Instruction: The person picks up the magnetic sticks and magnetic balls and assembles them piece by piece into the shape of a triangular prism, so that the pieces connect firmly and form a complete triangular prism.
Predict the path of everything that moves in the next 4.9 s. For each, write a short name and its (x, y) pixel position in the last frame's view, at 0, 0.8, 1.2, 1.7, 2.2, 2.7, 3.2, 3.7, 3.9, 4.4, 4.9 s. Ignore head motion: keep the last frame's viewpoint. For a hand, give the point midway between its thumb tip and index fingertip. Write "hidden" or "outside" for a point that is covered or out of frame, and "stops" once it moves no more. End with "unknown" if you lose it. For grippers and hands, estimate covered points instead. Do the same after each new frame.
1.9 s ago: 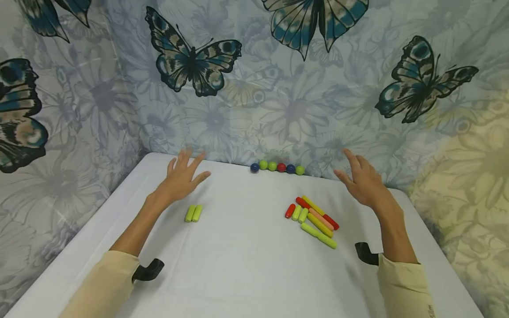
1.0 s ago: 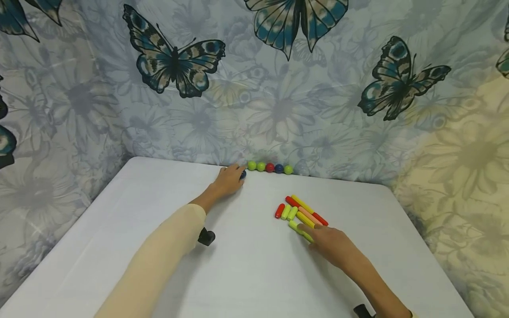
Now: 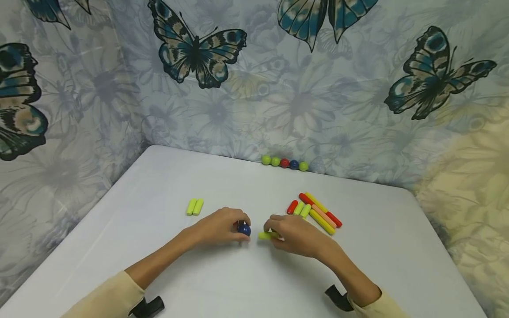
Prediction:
blue magnetic ball: (244, 231) (241, 241) (241, 242) (242, 243) (242, 242) (243, 239) (247, 238) stops
short lime magnetic stick: (267, 236) (255, 243) (258, 243) (258, 243) (258, 243) (258, 243) (258, 243) (262, 245) stops
green magnetic ball: (304, 166) (304, 166) (304, 166) (303, 166) (308, 169) (297, 199) (281, 241) (279, 246) stops
left hand: (256, 235) (255, 249) (255, 250) (256, 251) (256, 249) stops
right hand: (276, 239) (266, 250) (280, 224) (310, 170) (313, 169) (317, 179) (281, 246) (280, 252) (278, 252) (283, 254) (308, 231)

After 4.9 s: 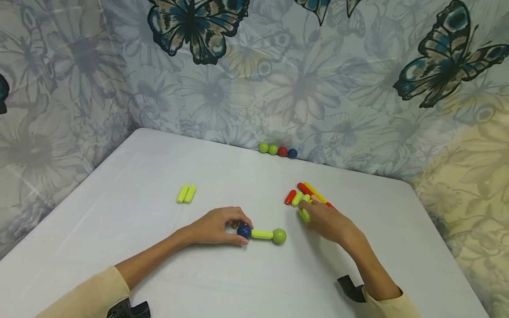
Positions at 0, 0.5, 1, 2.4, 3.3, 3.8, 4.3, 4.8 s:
short lime magnetic stick: (304, 215) (282, 221) stops
short lime magnetic stick: (305, 200) (297, 206) (289, 213) (305, 211) stops
blue magnetic ball: (292, 154) (292, 154) (292, 154) (292, 163) (277, 204) stops
left hand: (256, 239) (257, 238) (257, 238) (255, 237) (256, 237) (255, 235) (207, 192) (199, 197)
right hand: (307, 222) (284, 225) (292, 218) (293, 166) (280, 207) (281, 216) (277, 246) (276, 245)

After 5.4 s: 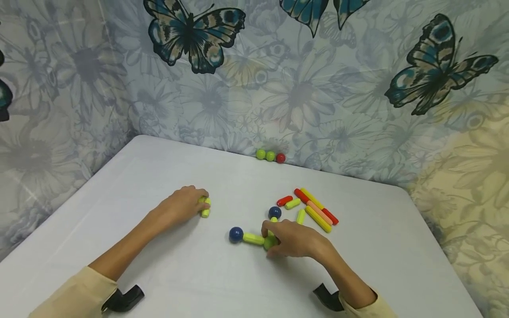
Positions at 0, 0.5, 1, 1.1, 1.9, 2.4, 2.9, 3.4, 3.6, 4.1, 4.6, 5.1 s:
blue magnetic ball: (235, 235) (235, 235) (235, 235) (235, 235) (235, 235) (235, 235) (239, 237) (240, 237) (242, 233) (245, 233) stops
short lime magnetic stick: (254, 239) (254, 239) (254, 239) (254, 239) (254, 239) (254, 239) (257, 239) (257, 237) (259, 237) (264, 237) stops
green magnetic ball: (270, 243) (270, 243) (271, 243) (270, 243) (270, 243) (270, 243) (272, 241) (274, 238) (275, 238) (280, 240) stops
blue magnetic ball: (274, 213) (274, 213) (274, 213) (274, 213) (274, 213) (274, 213) (266, 211) (260, 210) (262, 210) stops
short lime magnetic stick: (206, 208) (212, 196) (244, 225) (247, 226) (247, 217) (242, 217) (245, 217) (251, 220) (252, 221) (257, 221) stops
short lime magnetic stick: (202, 201) (209, 209) stops
left hand: (214, 204) (217, 196) (246, 217) (249, 217) (250, 227) (251, 228) (256, 230) (258, 229) (256, 233) (256, 237) stops
right hand: (272, 251) (272, 251) (271, 251) (272, 251) (271, 251) (271, 251) (270, 244) (270, 242) (275, 244) (301, 216) (300, 226) (295, 221)

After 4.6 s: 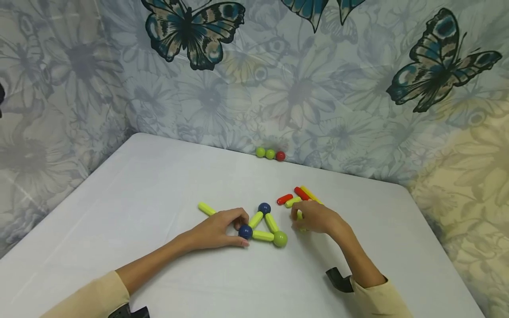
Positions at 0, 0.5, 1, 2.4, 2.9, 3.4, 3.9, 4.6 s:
short lime magnetic stick: (301, 218) (293, 218) (250, 225) stops
red magnetic ball: (280, 155) (280, 155) (280, 155) (280, 155) (280, 155) (278, 162) (270, 173) (251, 212)
right hand: (300, 224) (296, 219) (253, 226) (292, 160) (290, 170) (286, 161) (276, 179) (271, 210)

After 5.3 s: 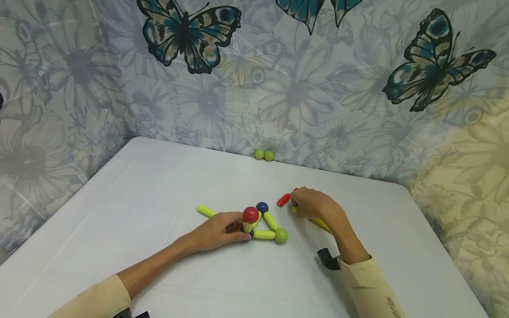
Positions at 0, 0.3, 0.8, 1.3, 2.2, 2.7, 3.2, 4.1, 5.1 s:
short lime magnetic stick: (295, 209) (285, 221) (284, 227) stops
green magnetic ball: (269, 155) (269, 155) (269, 155) (269, 155) (273, 166) (287, 194) (288, 216) stops
short red magnetic stick: hidden (331, 218) (331, 218) (331, 218) (331, 218) (331, 218) (331, 216) (331, 215) (291, 201)
right hand: (303, 212) (293, 222) (289, 235) (291, 235) (280, 169) (287, 199) (298, 218) (336, 215) (294, 205)

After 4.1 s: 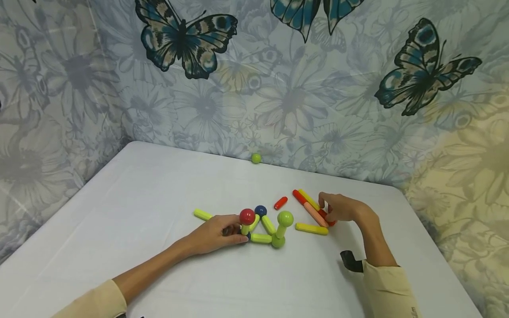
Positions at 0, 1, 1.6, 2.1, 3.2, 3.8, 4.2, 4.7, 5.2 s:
blue magnetic ball: (247, 237) (247, 237) (248, 237) (247, 237) (246, 234) (245, 233) (244, 234) (243, 227) (256, 225)
green magnetic ball: (278, 241) (278, 241) (278, 241) (278, 241) (278, 241) (277, 239) (276, 238) (276, 236) (255, 250)
short lime magnetic stick: (269, 225) (269, 225) (269, 225) (269, 225) (269, 225) (268, 222) (268, 220) (267, 217) (268, 247)
short lime magnetic stick: (245, 230) (245, 230) (245, 230) (245, 230) (245, 230) (245, 230) (245, 230) (244, 220) (258, 216)
blue magnetic ball: (261, 211) (261, 211) (261, 211) (261, 211) (261, 211) (261, 211) (261, 211) (261, 203) (266, 221)
red magnetic ball: (247, 216) (247, 216) (247, 216) (247, 216) (247, 216) (247, 216) (247, 216) (247, 206) (261, 197)
short lime magnetic stick: (281, 231) (281, 231) (281, 231) (281, 231) (281, 231) (281, 231) (281, 231) (278, 223) (265, 243)
green magnetic ball: (285, 219) (285, 219) (285, 219) (285, 219) (285, 219) (285, 219) (285, 219) (283, 208) (272, 232)
short red magnetic stick: (327, 217) (288, 204) (268, 217) (266, 213) (266, 213) (266, 213) (266, 213) (266, 206) (265, 213)
long yellow magnetic stick: (312, 229) (312, 229) (312, 229) (312, 229) (282, 250) (261, 227) (258, 222) (263, 222) (257, 223)
short red magnetic stick: (281, 203) (281, 203) (281, 203) (281, 203) (281, 203) (281, 203) (281, 203) (292, 224) (305, 246)
left hand: (253, 238) (253, 238) (253, 238) (253, 236) (253, 231) (253, 231) (253, 233) (247, 228) (265, 241)
right hand: (332, 217) (291, 207) (273, 222) (281, 207) (304, 259) (277, 244) (279, 241) (298, 237) (282, 246)

